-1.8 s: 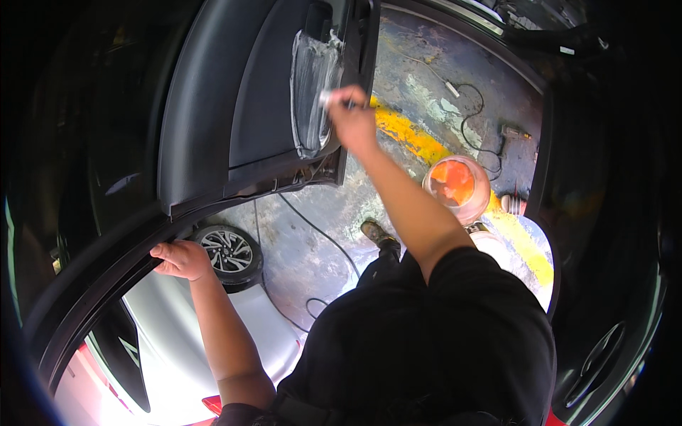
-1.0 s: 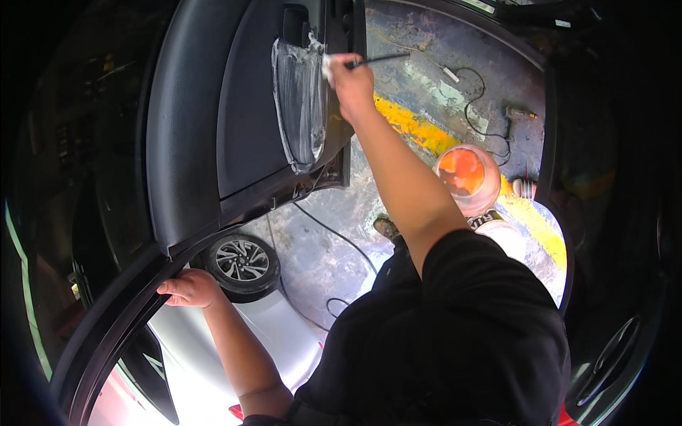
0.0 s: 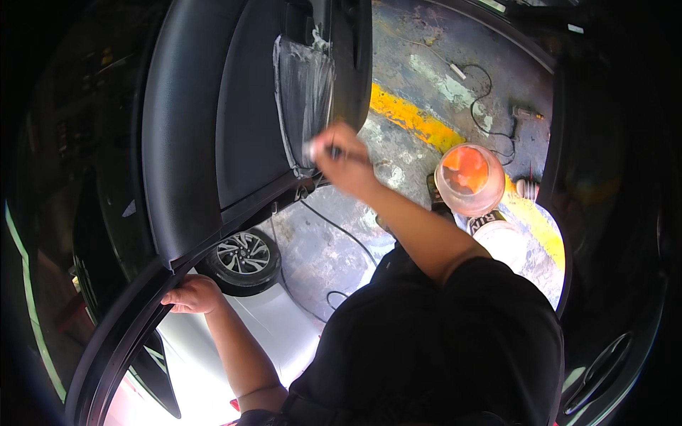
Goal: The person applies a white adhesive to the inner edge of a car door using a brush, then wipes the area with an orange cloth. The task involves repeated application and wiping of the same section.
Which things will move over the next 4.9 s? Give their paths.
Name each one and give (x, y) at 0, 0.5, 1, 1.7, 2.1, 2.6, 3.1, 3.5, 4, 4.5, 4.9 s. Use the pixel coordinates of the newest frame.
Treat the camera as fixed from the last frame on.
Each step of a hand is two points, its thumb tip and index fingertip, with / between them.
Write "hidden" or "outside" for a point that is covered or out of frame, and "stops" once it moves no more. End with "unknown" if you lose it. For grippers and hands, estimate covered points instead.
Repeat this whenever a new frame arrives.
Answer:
black-handled brush: (337, 153) (350, 158) (334, 117) (343, 88) (357, 42) (299, 24) (313, 53) (311, 171) (312, 154) (307, 94) (313, 144)
left hand: (160, 298)/(146, 281) (163, 299)/(150, 279) (167, 296)/(150, 280) (171, 296)/(160, 275) (183, 272)/(173, 256) (188, 262)/(177, 249) (187, 268)/(183, 249) (186, 269)/(185, 249) (183, 267)/(175, 251) (180, 269)/(168, 251) (177, 273)/(168, 254)
right hand: (312, 149)/(316, 146) (329, 153)/(333, 151) (314, 113)/(321, 112) (329, 87)/(334, 85) (334, 57)/(337, 43) (298, 39)/(302, 33) (313, 64)/(319, 57) (315, 148)/(312, 144) (318, 147)/(312, 141) (310, 97)/(305, 90) (325, 140)/(316, 138)

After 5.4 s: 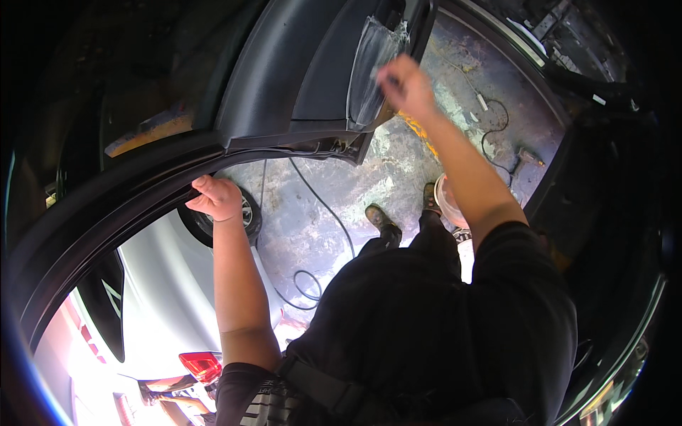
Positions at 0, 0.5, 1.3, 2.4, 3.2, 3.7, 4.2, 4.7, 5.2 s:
black-handled brush: (392, 81) (410, 47) (449, 257) hidden (478, 256) stops
orange cloth: (461, 188) (461, 188) (461, 188) (460, 187) (452, 201) (470, 215) (461, 222) (462, 214) (456, 214)
left hand: (194, 171)/(186, 157) (175, 187)/(168, 169) (167, 153)/(143, 134) (157, 148)/(154, 125) (420, 188)/(427, 174) (441, 211)/(473, 195) (456, 218)/(463, 216) (466, 221)/(471, 203) (471, 205)/(467, 210)
right hand: (381, 81)/(380, 76) (402, 44)/(405, 44) (436, 255)/(443, 255) (450, 198)/(451, 200) (454, 209)/(456, 203) (464, 232)/(466, 228) (463, 235)/(461, 226) (465, 219)/(465, 212) (460, 212)/(458, 212)

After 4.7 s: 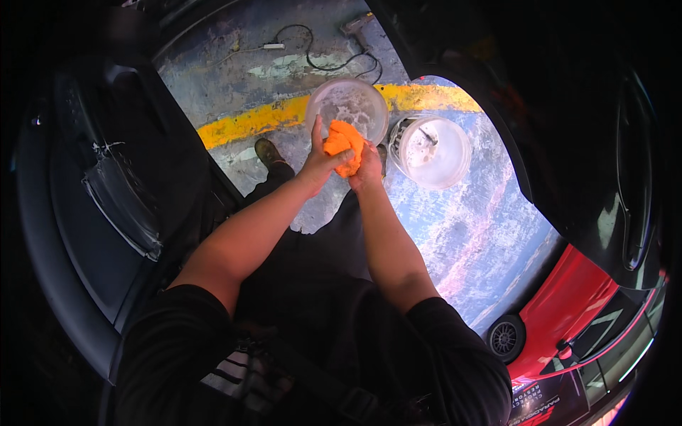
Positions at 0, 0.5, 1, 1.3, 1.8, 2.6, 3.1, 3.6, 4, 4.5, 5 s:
orange cloth: (344, 146) (340, 153) (336, 157) (331, 165) (332, 159) (332, 138) (334, 168) (208, 158) (132, 181) (133, 191) (117, 141)
left hand: (351, 148)/(340, 126) (343, 126)/(350, 133) (352, 144)/(357, 152) (348, 157)/(351, 164) (338, 127)/(345, 139) (267, 102)/(269, 87) (302, 173)/(293, 134) (273, 306)/(269, 244) (192, 380)/(186, 392) (217, 339)/(201, 339) (223, 324)/(204, 318)
right hand: (361, 140)/(355, 135) (344, 146)/(343, 146) (325, 162)/(332, 159) (318, 176)/(327, 170) (327, 169)/(334, 155) (365, 141)/(370, 108) (367, 224)/(332, 109) (266, 62)/(217, 92) (152, 203)/(134, 195) (168, 227)/(163, 218) (124, 173)/(111, 160)

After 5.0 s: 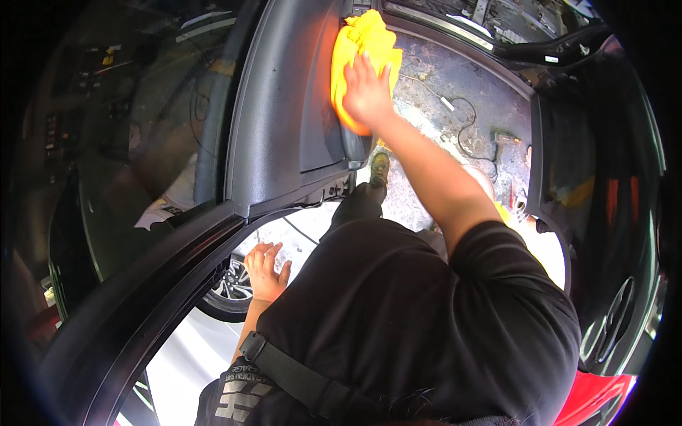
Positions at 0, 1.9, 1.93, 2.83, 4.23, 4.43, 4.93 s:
orange cloth: (363, 62) (367, 120) (375, 105) (357, 136) (354, 101) (391, 152) (502, 167)
left hand: (289, 262)/(280, 244) (298, 282)/(287, 262) (297, 281)/(285, 261) (295, 269)/(283, 250) (314, 255)/(306, 234) (343, 230)/(344, 208) (450, 185)/(469, 172)
right hand: (352, 86)/(350, 66) (364, 129)/(359, 111) (368, 118)/(361, 103) (349, 125)/(350, 107) (351, 141)/(344, 125) (412, 150)/(391, 144) (561, 140)/(530, 121)

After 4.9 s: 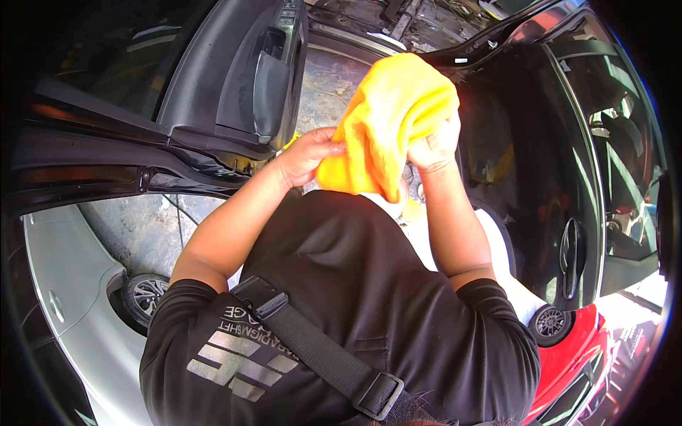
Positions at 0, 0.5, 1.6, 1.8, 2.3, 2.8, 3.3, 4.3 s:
orange cloth: (389, 119) (338, 134) (274, 81) (280, 61) (278, 87) (270, 115) (270, 106) (278, 95)
left hand: (341, 137)/(361, 132) (341, 187)/(344, 165) (230, 263)/(217, 251) (228, 264)/(214, 251) (229, 269)/(219, 262) (233, 288)/(228, 282) (231, 276)/(220, 264) (214, 279)/(208, 271)
right hand: (444, 91)/(411, 78) (348, 121)/(342, 108) (264, 77)/(268, 65) (270, 54)/(275, 42) (266, 69)/(270, 60) (261, 126)/(263, 108) (259, 129)/(259, 111) (270, 76)/(293, 66)

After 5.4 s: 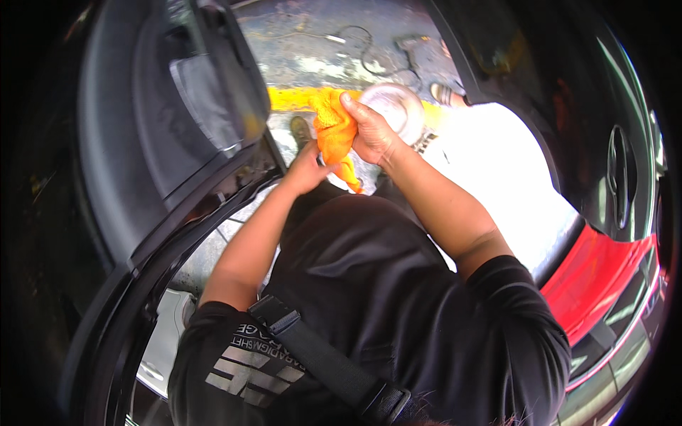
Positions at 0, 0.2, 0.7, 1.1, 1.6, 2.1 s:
orange cloth: (335, 130) (389, 124) (383, 116) (381, 122) (384, 144) (382, 138)
left hand: (333, 163)/(330, 137) (362, 144)/(361, 132) (326, 130)/(328, 121) (343, 133)/(348, 121) (369, 145)/(384, 124) (374, 145)/(388, 134)
right hand: (340, 101)/(326, 103) (403, 118)/(404, 108) (391, 117)/(395, 115) (375, 134)/(375, 135) (397, 148)/(400, 143) (398, 128)/(385, 127)

